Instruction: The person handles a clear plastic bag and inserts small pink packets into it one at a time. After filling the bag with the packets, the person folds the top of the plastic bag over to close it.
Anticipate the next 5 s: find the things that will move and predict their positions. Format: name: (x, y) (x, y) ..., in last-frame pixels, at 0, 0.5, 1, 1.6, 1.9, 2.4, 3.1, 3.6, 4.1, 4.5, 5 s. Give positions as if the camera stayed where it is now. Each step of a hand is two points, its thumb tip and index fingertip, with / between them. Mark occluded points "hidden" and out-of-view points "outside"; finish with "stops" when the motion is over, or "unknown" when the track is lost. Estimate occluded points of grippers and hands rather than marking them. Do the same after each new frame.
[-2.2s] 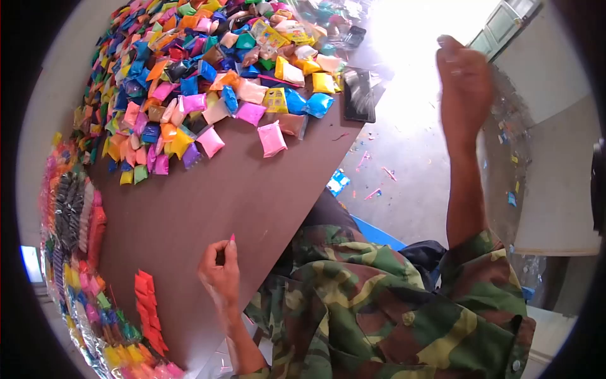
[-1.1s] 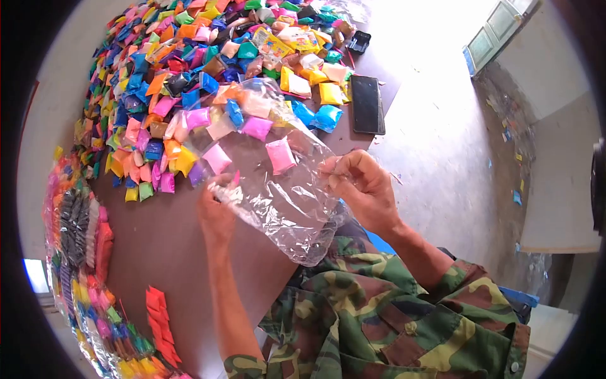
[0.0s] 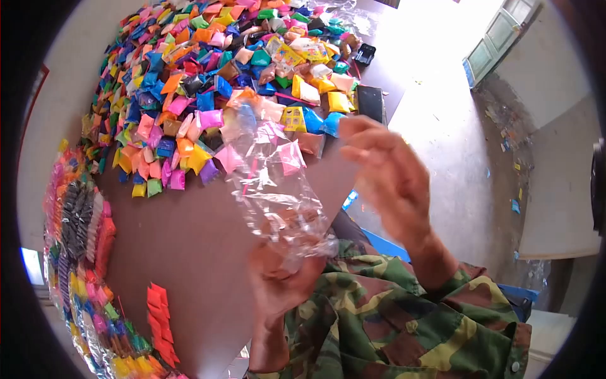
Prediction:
clear plastic bag: (276, 189) (311, 252) (332, 268) (329, 225) (322, 233) (323, 238) (317, 220) (312, 213) (291, 245) (294, 252) (327, 209)
left hand: (322, 251)/(308, 230) (268, 263)/(278, 237) (304, 251)/(303, 215) (256, 237)/(266, 232) (329, 255)/(308, 213) (299, 224)/(304, 218) (317, 242)/(323, 234) (301, 240)/(305, 241) (334, 255)/(327, 233) (320, 250)/(315, 252) (277, 267)/(300, 252)
right hand: (354, 181)/(347, 144) (329, 233)/(330, 225) (326, 237)/(324, 220) (343, 174)/(345, 169) (341, 175)/(334, 171) (325, 181)/(326, 180) (351, 142)/(346, 146) (349, 137)/(345, 144) (290, 174)/(300, 177) (286, 182)/(300, 184) (344, 133)/(350, 135)

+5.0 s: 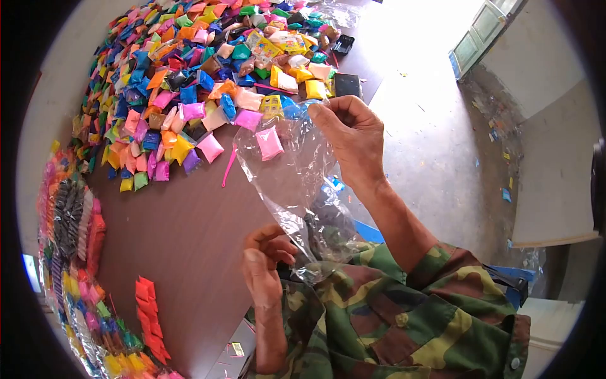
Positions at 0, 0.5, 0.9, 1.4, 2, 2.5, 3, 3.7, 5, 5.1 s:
clear plastic bag: (298, 185) (301, 180) (294, 196) (259, 236) (156, 320) (127, 303) (182, 278) (199, 268) stops
left hand: (252, 246)/(277, 232) (288, 270)/(276, 261) (341, 279)/(326, 252) (315, 312)/(307, 301) (155, 360)/(166, 350) (129, 351)/(124, 334) (193, 295)/(182, 290) (174, 334)/(188, 334) (192, 320)/(193, 319) (197, 336)/(201, 337)
right hand: (311, 109)/(318, 112) (351, 80)/(353, 89) (323, 96)/(322, 105) (268, 129)/(268, 142) (185, 293)/(154, 291) (147, 304)/(157, 300) (179, 263)/(193, 264) (199, 258)/(204, 251) (207, 261)/(198, 242) (206, 262)/(198, 241)

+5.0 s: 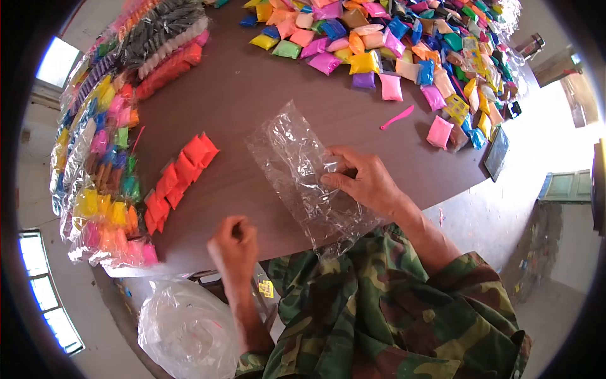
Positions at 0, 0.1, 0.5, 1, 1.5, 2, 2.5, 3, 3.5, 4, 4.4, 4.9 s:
clear plastic bag: (311, 180) (311, 181) (304, 183) (304, 180) (308, 176) (308, 175) (307, 182) (308, 183) (305, 182) (309, 166) (307, 157) (312, 160)
left hand: (242, 221)/(242, 220) (230, 239)/(232, 243) (259, 264)/(258, 268) (273, 205)/(268, 217) (287, 222)/(276, 229) (234, 238)/(233, 244) (278, 229)/(267, 210) (265, 237)/(247, 216) (219, 246)/(200, 238) (270, 220)/(260, 207) (339, 212)/(331, 184) (335, 185)/(336, 159)
right hand: (324, 181)/(325, 155) (323, 182)/(326, 155) (319, 179)/(322, 157) (321, 179)/(326, 157) (323, 176)/(330, 156) (326, 181)/(333, 156) (320, 184)/(330, 164) (322, 180)/(331, 161) (321, 180)/(329, 159) (332, 175)/(343, 137) (330, 200)/(353, 143) (358, 199)/(359, 163)

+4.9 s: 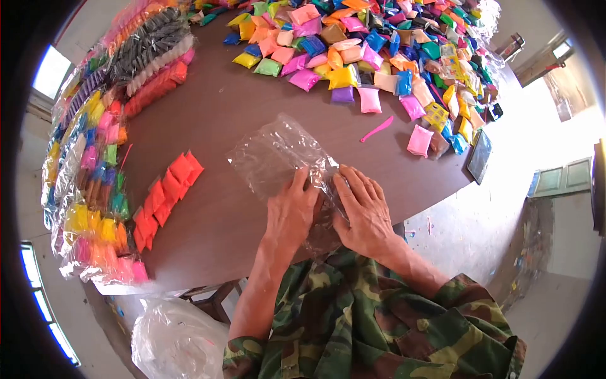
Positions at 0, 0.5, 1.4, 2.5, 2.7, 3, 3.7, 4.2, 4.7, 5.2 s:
clear plastic bag: (294, 175) (300, 182) (315, 197) (322, 199) (325, 199) (314, 204) (309, 203) (317, 204) (322, 201) (320, 210)
pink plastic modelling knife: (378, 129) (378, 129) (378, 129) (378, 129) (378, 129) (378, 129) (378, 129) (378, 129) (386, 124) (363, 118)
left hand: (318, 199)/(317, 173) (292, 146)/(269, 120) (273, 208)/(256, 188) (246, 229)/(244, 226) (247, 238)/(246, 232) (236, 236)/(235, 223) (274, 240)/(263, 222) (310, 195)/(304, 181) (377, 130)/(370, 127) (351, 130)/(346, 126)
right hand: (340, 211)/(339, 176) (353, 204)/(346, 176) (373, 173)/(374, 150) (373, 141)/(368, 132) (373, 140)/(369, 133) (372, 158)/(367, 145) (359, 188)/(354, 170) (356, 195)/(348, 180) (355, 198)/(344, 182) (353, 201)/(344, 184)

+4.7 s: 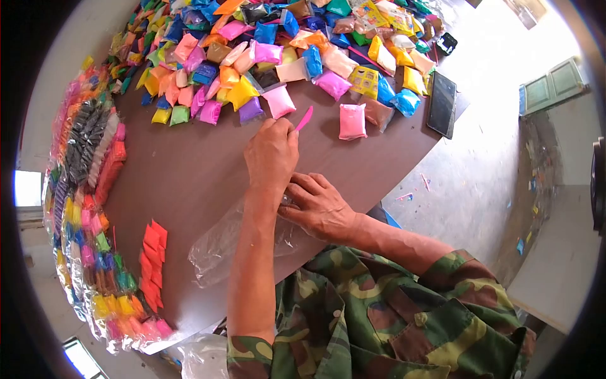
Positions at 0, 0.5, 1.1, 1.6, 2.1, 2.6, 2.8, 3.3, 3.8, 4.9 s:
clear plastic bag: (260, 232) (262, 241) (247, 243) stops
pink plastic modelling knife: (302, 122) (259, 140) (231, 264) (229, 267) (225, 270) (223, 267) (237, 268) (233, 261) (229, 259) (227, 265)
left hand: (295, 132)/(287, 132) (259, 151)/(253, 150) (254, 262)/(246, 249) (253, 258)/(245, 246) (247, 262)/(243, 251) (242, 265)/(239, 255) (257, 264)/(254, 255) (252, 259)/(248, 249) (250, 255)/(247, 246) (248, 261)/(248, 252)
right hand: (296, 216)/(276, 205) (294, 219)/(276, 208) (291, 220)/(274, 211) (280, 236)/(265, 229) (274, 236)/(263, 232) (276, 240)/(264, 234) (272, 236)/(265, 230) (267, 236)/(262, 231) (262, 239)/(266, 232) (269, 240)/(265, 237)

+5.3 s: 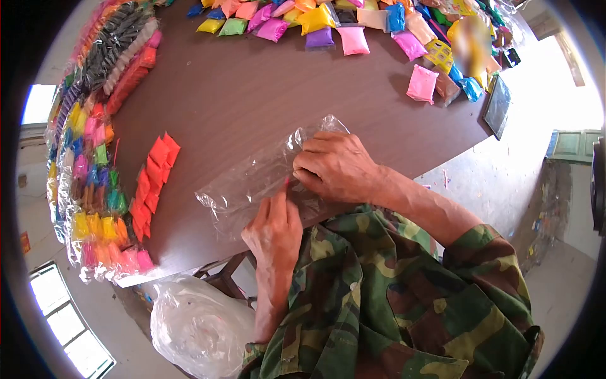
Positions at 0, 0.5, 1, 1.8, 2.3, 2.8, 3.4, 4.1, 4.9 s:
clear plastic bag: (276, 180) (277, 179) (277, 182) (276, 184) (280, 182) (262, 46) (326, 65) (300, 154) (300, 136)
pink plastic modelling knife: (286, 185) (273, 186) (283, 196) (290, 186) (265, 189) (179, 236) (209, 218) (217, 198) (198, 208)
left hand: (282, 198)/(282, 189) (270, 196)/(271, 187) (278, 210)/(277, 199) (287, 203)/(288, 187) (260, 202)/(260, 189) (184, 243)/(176, 234) (212, 224)/(209, 215) (217, 205)/(212, 203) (316, 141)/(307, 111)
right hand: (302, 173)/(313, 170) (303, 175)/(308, 170) (312, 188)/(303, 182) (310, 191)/(308, 184) (314, 191)/(310, 184) (336, 46)/(334, 33) (355, 105)/(349, 95) (343, 138)/(339, 140) (332, 157)/(331, 152)

